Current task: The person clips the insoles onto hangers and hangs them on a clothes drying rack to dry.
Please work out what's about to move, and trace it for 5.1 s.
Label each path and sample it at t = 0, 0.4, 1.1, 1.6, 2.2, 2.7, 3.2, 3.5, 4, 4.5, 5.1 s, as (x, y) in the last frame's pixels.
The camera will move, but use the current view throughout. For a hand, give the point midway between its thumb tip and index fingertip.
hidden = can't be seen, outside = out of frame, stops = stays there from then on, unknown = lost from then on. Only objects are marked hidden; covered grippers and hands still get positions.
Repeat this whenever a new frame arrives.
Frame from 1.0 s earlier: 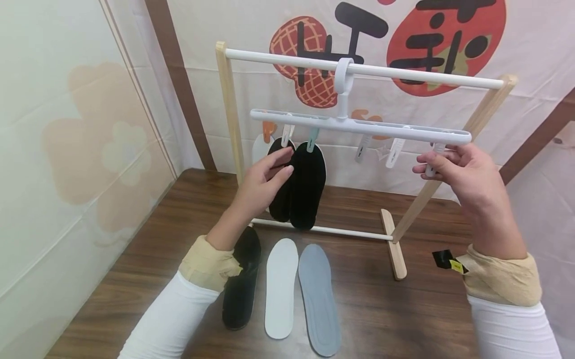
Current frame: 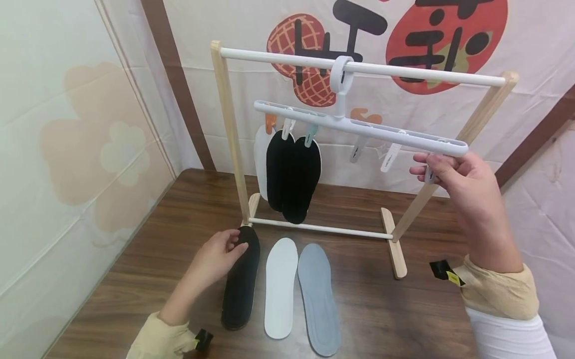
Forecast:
black insole: (242, 277) (242, 277) (243, 276) (243, 276) (246, 274) (249, 273) (259, 273) (273, 276) (292, 274) (306, 271) (323, 265)
left hand: (231, 238) (229, 252) (224, 264) (224, 268) (227, 271) (230, 269) (240, 271) (255, 274) (270, 272) (286, 269) (302, 265)
right hand: (413, 156) (404, 162) (393, 169) (389, 170) stops

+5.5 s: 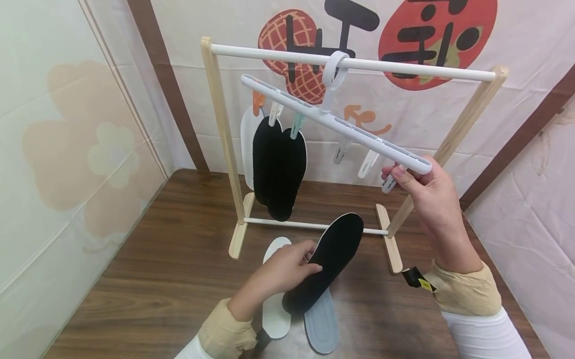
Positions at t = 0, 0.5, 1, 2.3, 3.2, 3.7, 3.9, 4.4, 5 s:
black insole: (326, 263) (334, 260) (340, 255) (351, 247) (354, 241) (358, 239) stops
left hand: (306, 263) (313, 260) (319, 255) (330, 248) (331, 243) (336, 241) stops

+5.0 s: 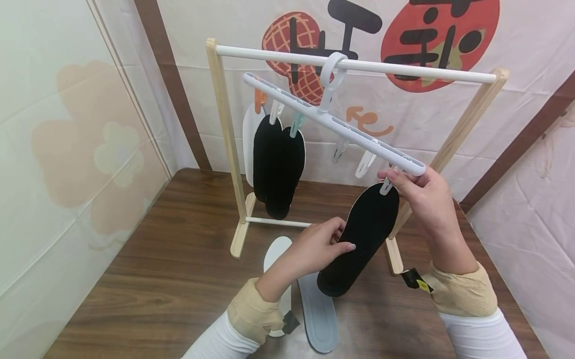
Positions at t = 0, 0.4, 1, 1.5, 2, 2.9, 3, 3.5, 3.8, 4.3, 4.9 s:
black insole: (361, 238) (363, 236) (364, 233) (385, 219) (391, 209) stops
white insole: (285, 298) (285, 298) (285, 298) (285, 298) (285, 298) (285, 298) (285, 298) (286, 280) (287, 278) (289, 281) (288, 275)
left hand: (339, 242) (338, 243) (334, 246) (327, 251) (284, 256) (260, 260) (259, 260) (258, 258) (260, 258) (260, 256) (269, 251)
right hand: (375, 169) (377, 168) (378, 170) (382, 180) (387, 187) (395, 210) (395, 215) (387, 231) (382, 238) (377, 234) (374, 217)

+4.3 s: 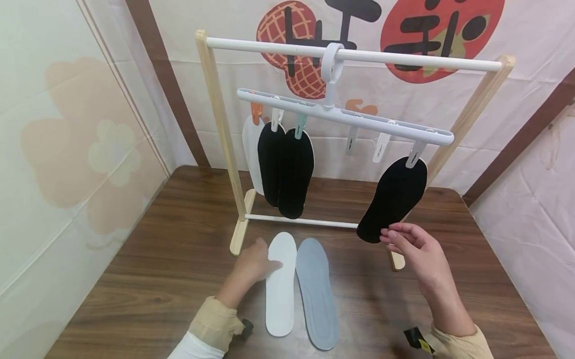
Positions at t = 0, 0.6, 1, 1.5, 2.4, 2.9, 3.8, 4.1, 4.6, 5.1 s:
white insole: (280, 283) (277, 279) (280, 279) (277, 277) (283, 286) (283, 290) (287, 288) (287, 280) (297, 271) (305, 262)
left hand: (259, 253) (268, 248) (273, 246) (278, 245) (283, 247) (283, 248) (288, 248) (292, 243) (299, 237) (306, 233)
right hand: (376, 230) (373, 213) (373, 197) (371, 183) (367, 165) (367, 154) (365, 132) (368, 127) (366, 126) (364, 130)

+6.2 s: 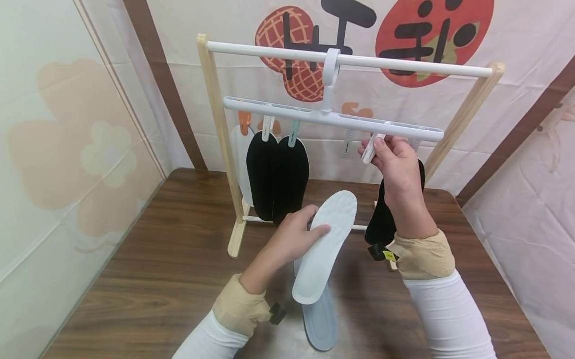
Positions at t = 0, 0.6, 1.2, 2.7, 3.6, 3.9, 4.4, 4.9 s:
white insole: (325, 246) (332, 240) (335, 230) (343, 220) (346, 217) stops
left hand: (314, 222) (320, 215) (323, 206) (330, 196) (333, 194) stops

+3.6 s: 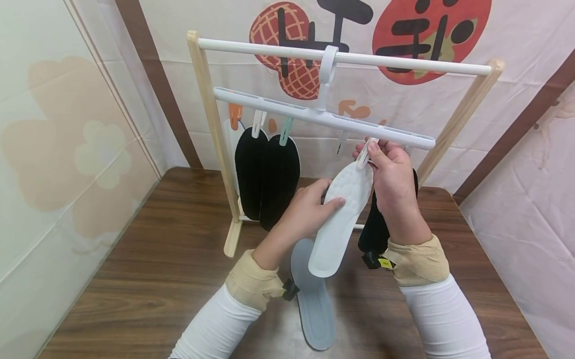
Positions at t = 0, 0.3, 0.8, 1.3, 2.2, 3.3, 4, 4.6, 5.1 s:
white insole: (341, 218) (342, 217) (343, 216) (344, 215) (345, 214) (343, 208) (342, 203) (344, 199) (343, 196)
left hand: (328, 194) (329, 193) (330, 191) (331, 191) (332, 191) (323, 200) (309, 215) (301, 222) (293, 235)
right hand: (357, 139) (357, 139) (357, 140) (357, 140) (356, 142) (348, 151) (347, 156) (347, 162) (345, 168)

